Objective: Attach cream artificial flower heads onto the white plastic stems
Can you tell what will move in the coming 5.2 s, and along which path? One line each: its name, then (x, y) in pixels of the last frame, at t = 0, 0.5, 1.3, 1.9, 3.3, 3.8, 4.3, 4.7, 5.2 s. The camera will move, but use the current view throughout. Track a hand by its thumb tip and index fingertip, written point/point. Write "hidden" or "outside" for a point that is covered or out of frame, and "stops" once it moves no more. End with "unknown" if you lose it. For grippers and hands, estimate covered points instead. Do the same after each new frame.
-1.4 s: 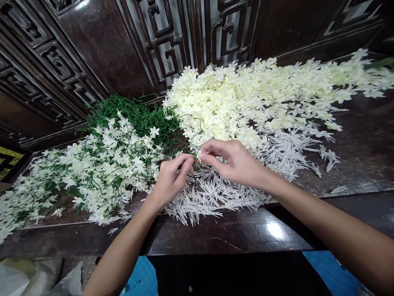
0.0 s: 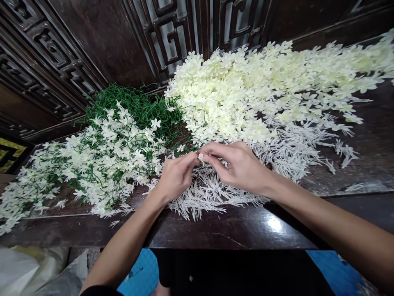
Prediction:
cream flower head: (201, 157) (204, 149) (177, 129) (183, 134) (175, 132) (180, 133) (174, 129) (171, 128) (176, 130)
green plastic stem: (196, 154) (198, 152) (190, 148) (187, 145) (179, 142) (184, 142) (178, 140) (174, 139) (179, 140)
white plastic stamen: hidden hidden hidden (204, 156) (196, 154) stops
left hand: (193, 161)/(194, 171) (197, 155)/(199, 155) (193, 153)/(197, 147) (200, 157)/(202, 155) (194, 153)/(198, 154) (199, 156)/(202, 157) (196, 153)/(199, 153) (195, 153)/(197, 148) (196, 154)/(199, 150)
right hand: (206, 159)/(201, 165) (205, 150)/(203, 152) (214, 156)/(207, 158) (204, 155)/(202, 148) (219, 145)/(207, 146) (205, 153)/(202, 149) (202, 160)/(194, 152) (202, 156)/(197, 151) (203, 160)/(201, 156)

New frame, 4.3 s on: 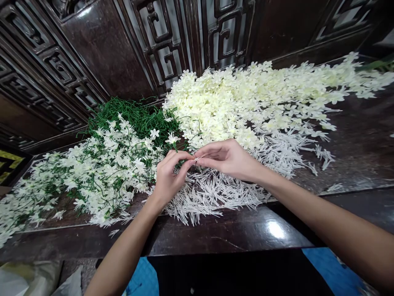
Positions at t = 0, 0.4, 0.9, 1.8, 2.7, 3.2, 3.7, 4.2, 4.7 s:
cream flower head: (172, 139) (169, 138) (174, 139) (177, 136) hidden hidden (179, 132) (181, 133) hidden
green plastic stem: (175, 148) (173, 148) (176, 148) (178, 147) (185, 158) (189, 152) (185, 149) (186, 153) (191, 156)
left hand: (193, 160)/(195, 160) (192, 160)/(193, 155) (192, 161)/(195, 157) (196, 164)/(198, 160) (193, 161)/(195, 155) (189, 158)/(192, 152) (185, 155)/(184, 146) (191, 159)/(185, 150) (189, 158)/(190, 161)
right hand: (197, 166)/(190, 159) (197, 162)/(193, 158) (198, 166)/(197, 163) (200, 165)/(193, 165) (196, 169)/(196, 158) (197, 160)/(199, 161) (201, 157)/(204, 159) (197, 163)/(202, 163) (197, 163)/(199, 160)

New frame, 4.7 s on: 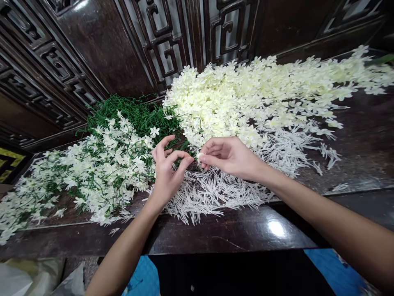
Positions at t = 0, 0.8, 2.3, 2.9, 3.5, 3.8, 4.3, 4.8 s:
green plastic stem: (191, 155) (194, 157) (193, 160) (194, 165) (194, 162) (194, 163) (192, 157) (191, 156)
left hand: (190, 157)/(190, 160) (195, 161)/(197, 161) (195, 162)/(196, 172) (199, 167)/(198, 175) (194, 165)/(198, 170) (193, 166)/(198, 170) (192, 164)/(197, 160) (192, 163)/(195, 159)
right hand: (198, 162)/(200, 158) (200, 162)/(198, 160) (203, 162)/(195, 167) (203, 163)/(194, 171) (201, 164)/(196, 170) (201, 166)/(196, 173) (197, 174)/(189, 151) (198, 167)/(190, 154)

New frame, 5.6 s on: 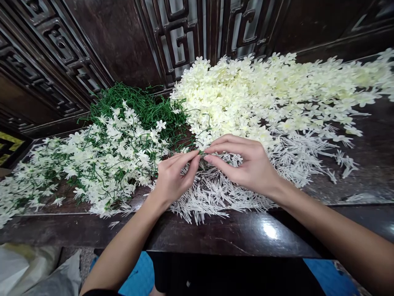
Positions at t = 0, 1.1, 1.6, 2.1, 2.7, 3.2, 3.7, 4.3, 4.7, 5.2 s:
green plastic stem: (201, 154) (203, 156) (204, 156) (116, 115) hidden hidden hidden hidden hidden hidden
cream flower head: (204, 150) (208, 155) (209, 154) (117, 96) hidden hidden hidden hidden hidden hidden
left hand: (200, 159)/(206, 153) (200, 161)/(208, 156) (203, 160)/(207, 155) (124, 130)/(122, 119) (172, 140)/(179, 135) (179, 152)/(182, 142) (164, 136)/(167, 126) (116, 127)/(80, 107) (188, 152)/(197, 137) (190, 160)/(198, 150)
right hand: (209, 158)/(201, 158) (211, 157)/(205, 159) (209, 157)/(209, 158) (227, 130)/(226, 124) (210, 159)/(206, 158) (209, 160)/(206, 160) (210, 160)/(207, 160) (211, 159)/(208, 160) (211, 159)/(208, 159) (213, 165)/(204, 164)

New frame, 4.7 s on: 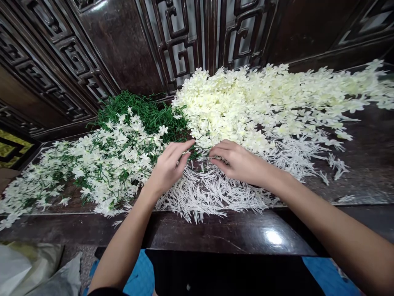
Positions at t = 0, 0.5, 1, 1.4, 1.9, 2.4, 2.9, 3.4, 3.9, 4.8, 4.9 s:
cream flower head: hidden hidden hidden hidden hidden hidden hidden hidden (215, 144) (200, 155) (199, 155)
green plastic stem: hidden hidden hidden hidden (202, 157) (195, 152) (193, 150) (195, 152) (198, 152) hidden hidden
left hand: (188, 155)/(197, 141) (191, 163)/(198, 153) (196, 165)/(200, 159) (197, 165)/(200, 161) (199, 158)/(205, 154) (195, 154)/(193, 147) (191, 152)/(191, 144) (194, 153)/(196, 148) (198, 156)/(199, 151) (198, 159)/(202, 154) (198, 160)/(202, 154)
right hand: (210, 162)/(207, 161) (212, 167)/(203, 166) (212, 167)/(206, 168) (211, 170)/(205, 172) (208, 167)/(205, 170) (227, 141)/(221, 140) (223, 148)/(216, 148) (225, 150)/(215, 153) (220, 147)/(212, 148) (213, 162)/(206, 163) (213, 161)/(207, 163)

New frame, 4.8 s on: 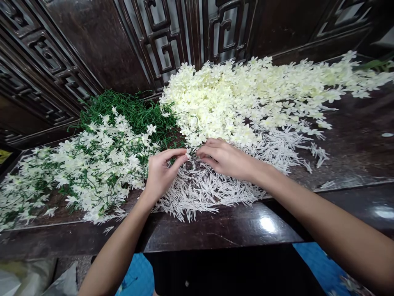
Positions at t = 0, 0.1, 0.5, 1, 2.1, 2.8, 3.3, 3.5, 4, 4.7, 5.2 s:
cream flower head: (188, 153) (188, 154) (191, 157) (192, 158) (194, 160) (194, 156) (199, 149) (200, 147) (197, 150) stops
green plastic stem: hidden hidden hidden hidden hidden hidden (183, 149) (188, 152) stops
left hand: (187, 158)/(190, 152) (187, 158)/(190, 152) (191, 161)/(195, 155) (190, 160)/(193, 158) (193, 162)/(195, 157) (192, 162)/(192, 157) (187, 156)/(184, 148) (188, 156)/(192, 154) (190, 158)/(195, 160) (192, 160)/(195, 159) (189, 158)/(190, 154)
right hand: (202, 159)/(196, 160) (202, 158)/(197, 160) (199, 159)/(195, 160) (196, 164)/(193, 159) (198, 160)/(196, 161) (194, 163)/(190, 158) (198, 151)/(198, 152) (199, 150)/(199, 151) (199, 153)/(197, 154) (194, 158)/(190, 158) (197, 155)/(195, 159)

